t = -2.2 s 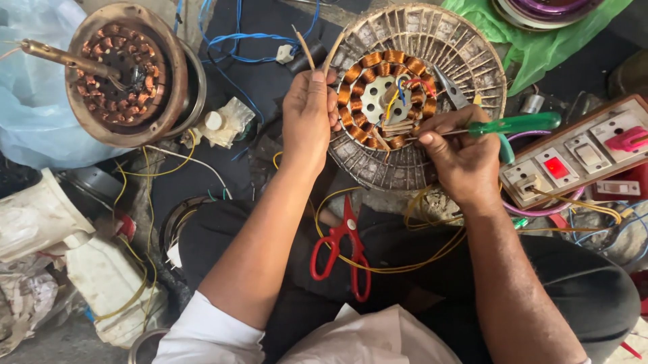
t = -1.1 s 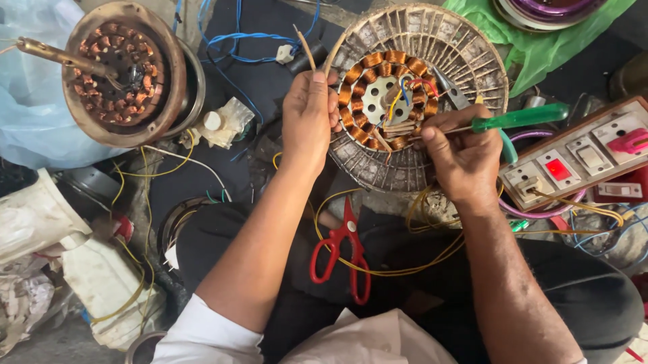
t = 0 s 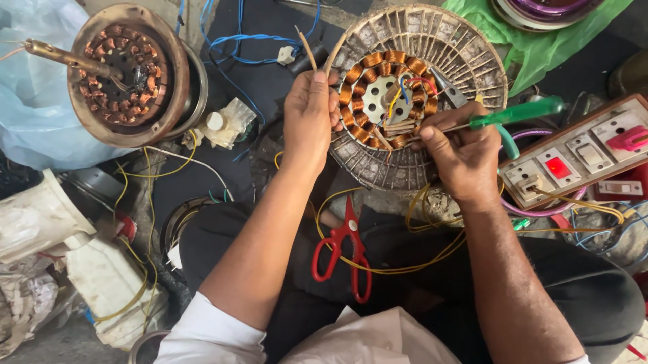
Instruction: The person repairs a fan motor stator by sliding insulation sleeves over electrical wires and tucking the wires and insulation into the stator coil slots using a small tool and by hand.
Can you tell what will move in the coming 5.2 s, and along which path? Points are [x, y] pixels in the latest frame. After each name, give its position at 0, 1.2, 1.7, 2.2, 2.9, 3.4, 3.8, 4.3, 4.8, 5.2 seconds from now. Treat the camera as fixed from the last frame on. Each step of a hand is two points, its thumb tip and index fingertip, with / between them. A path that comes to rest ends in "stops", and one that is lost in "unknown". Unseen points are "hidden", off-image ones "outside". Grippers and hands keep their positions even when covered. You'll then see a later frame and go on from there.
green-handled screwdriver: [496, 118] [504, 94] [464, 50] stops
test probe with yellow lead: [308, 54] [304, 49] [294, 124] [387, 180] [408, 130] [415, 143] [411, 137] [406, 137] stops
test probe with yellow lead: [332, 56] [330, 49] [323, 119] [405, 197] [422, 150] [415, 159] [417, 168] [425, 162] [433, 152] [435, 149]
left hand: [320, 73]/[335, 81] [316, 66]/[331, 75] [314, 157]/[329, 152] [394, 205]/[401, 190] [393, 148]/[382, 140] [395, 171]/[401, 147] [396, 172]/[395, 145] [388, 168]/[390, 140] [378, 171]/[385, 141] [376, 168]/[383, 141]
right hand: [425, 128]/[443, 126] [439, 114]/[459, 106] [424, 176]/[427, 162] [415, 223]/[414, 207] [436, 184]/[433, 166] [428, 187]/[428, 172] [431, 196]/[430, 176] [439, 186]/[438, 170] [449, 177]/[448, 164] [452, 174]/[452, 162]

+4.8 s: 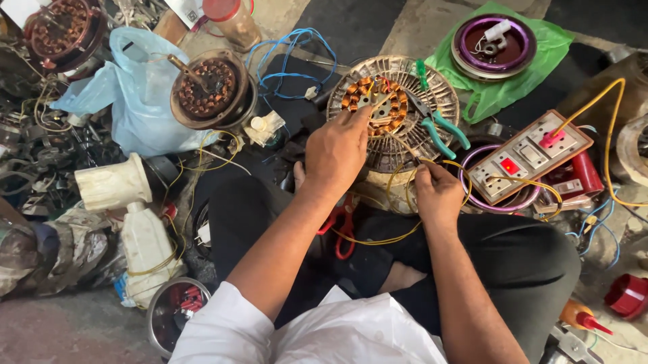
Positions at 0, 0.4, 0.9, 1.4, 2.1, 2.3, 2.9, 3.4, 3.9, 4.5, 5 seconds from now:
test probe with yellow lead: [380, 103] [380, 101] [379, 100] [378, 99] [378, 99] [378, 98] [378, 100] [377, 101] [377, 103] [343, 157] [322, 99]
test probe with yellow lead: [410, 151] [412, 150] [393, 150] [394, 149] [394, 150] [394, 149] [394, 151] [394, 152] [396, 153] [397, 176] [333, 108]
left hand: [364, 128]/[368, 105] [362, 125]/[367, 103] [363, 121]/[367, 100] [363, 120]/[365, 101] [361, 120]/[364, 101] [362, 120]/[364, 100] [363, 119]/[365, 101] [362, 121]/[365, 102] [361, 122]/[363, 105] [344, 176]/[342, 172] [331, 128]/[328, 129]
right hand: [422, 167]/[423, 164] [425, 166]/[426, 163] [406, 167]/[408, 159] [406, 169]/[409, 160] [405, 170]/[408, 162] [405, 170]/[408, 162] [405, 171]/[407, 164] [407, 172]/[408, 165] [410, 175]/[412, 168] [392, 209]/[394, 202] [368, 180]/[374, 175]

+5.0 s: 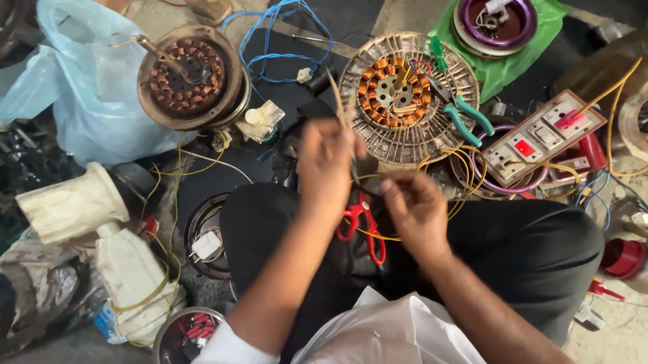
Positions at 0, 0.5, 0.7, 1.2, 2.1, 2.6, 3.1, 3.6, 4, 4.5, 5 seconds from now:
test probe with yellow lead: [337, 99] [311, 68] [314, 67] [318, 69] [303, 73] [304, 74] [303, 93] hidden hidden hidden hidden
test probe with yellow lead: [350, 109] [324, 74] [327, 75] [331, 77] [317, 80] [317, 83] [312, 83] hidden hidden hidden hidden
pink plug with yellow cord: [569, 119] [569, 119] [569, 119] [569, 119] [569, 119] [575, 111] [593, 145] [547, 186] stops
thin stator lead wire with beige sleeve: hidden [398, 114] [401, 112] [403, 112] [403, 113] [403, 113] [403, 113] [401, 116] [402, 112] [402, 114] [411, 127]
left hand: [350, 132]/[345, 133] [319, 91]/[318, 91] [322, 92]/[320, 91] [324, 92]/[323, 93] [307, 94]/[307, 99] [308, 95]/[308, 100] [312, 105]/[300, 91] [367, 118]/[367, 102] [399, 141]/[392, 116] [394, 135]/[392, 123] [409, 150]/[405, 137]
right hand: [389, 183]/[392, 176] [412, 121]/[414, 123] [420, 117]/[416, 120] [422, 120]/[421, 123] [576, 143]/[604, 123] [567, 126]/[584, 124] [562, 149]/[609, 141] [411, 120]/[421, 118] [413, 116]/[421, 116] [416, 112]/[422, 111] [428, 131]/[419, 132]

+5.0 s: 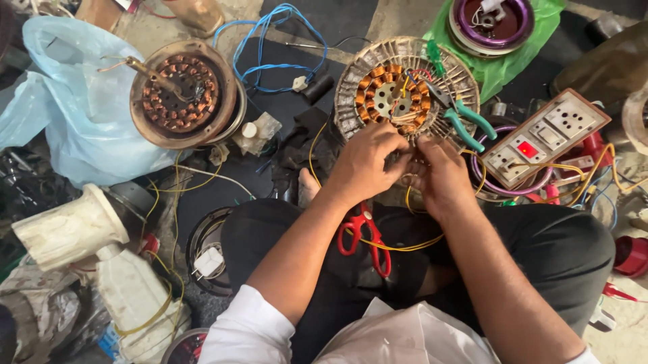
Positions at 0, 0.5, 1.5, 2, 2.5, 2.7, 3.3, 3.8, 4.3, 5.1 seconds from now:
thin stator lead wire with beige sleeve: [409, 140] [403, 148] [419, 121] [416, 123] [416, 127] [419, 125] [419, 128] [417, 123] [411, 124] [416, 128]
left hand: [407, 161]/[403, 149] [394, 197]/[386, 186] [413, 124]/[418, 111] [401, 127]/[413, 116] [396, 127]/[417, 117] [396, 125]/[418, 114] [405, 128]/[416, 120] [408, 128]/[413, 119] [406, 125]/[408, 118] [395, 125]/[409, 118]
right hand: [426, 139]/[417, 140] [416, 151]/[411, 145] [421, 132]/[422, 130] [421, 133]/[427, 131] [429, 129]/[426, 134] [428, 135]/[431, 136] [428, 137]/[419, 141] [431, 140]/[429, 133] [420, 131]/[424, 135] [430, 133]/[421, 138]

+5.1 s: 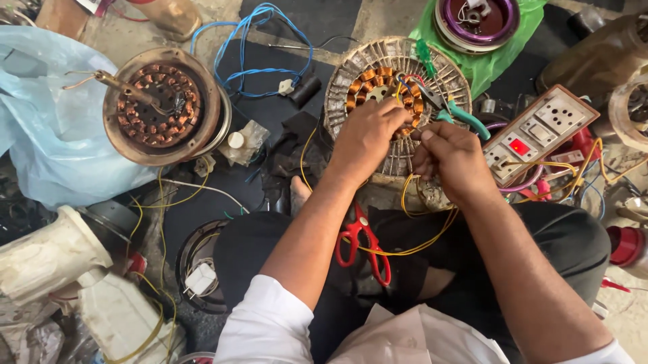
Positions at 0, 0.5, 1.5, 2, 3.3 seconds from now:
thin stator lead wire with beige sleeve: [414, 129] [409, 124] [409, 118] [405, 120] [415, 126]
right hand: [427, 132]/[417, 137] [418, 130]/[419, 123] [418, 118]/[407, 131] [413, 123]/[410, 118] [429, 133]/[421, 139]

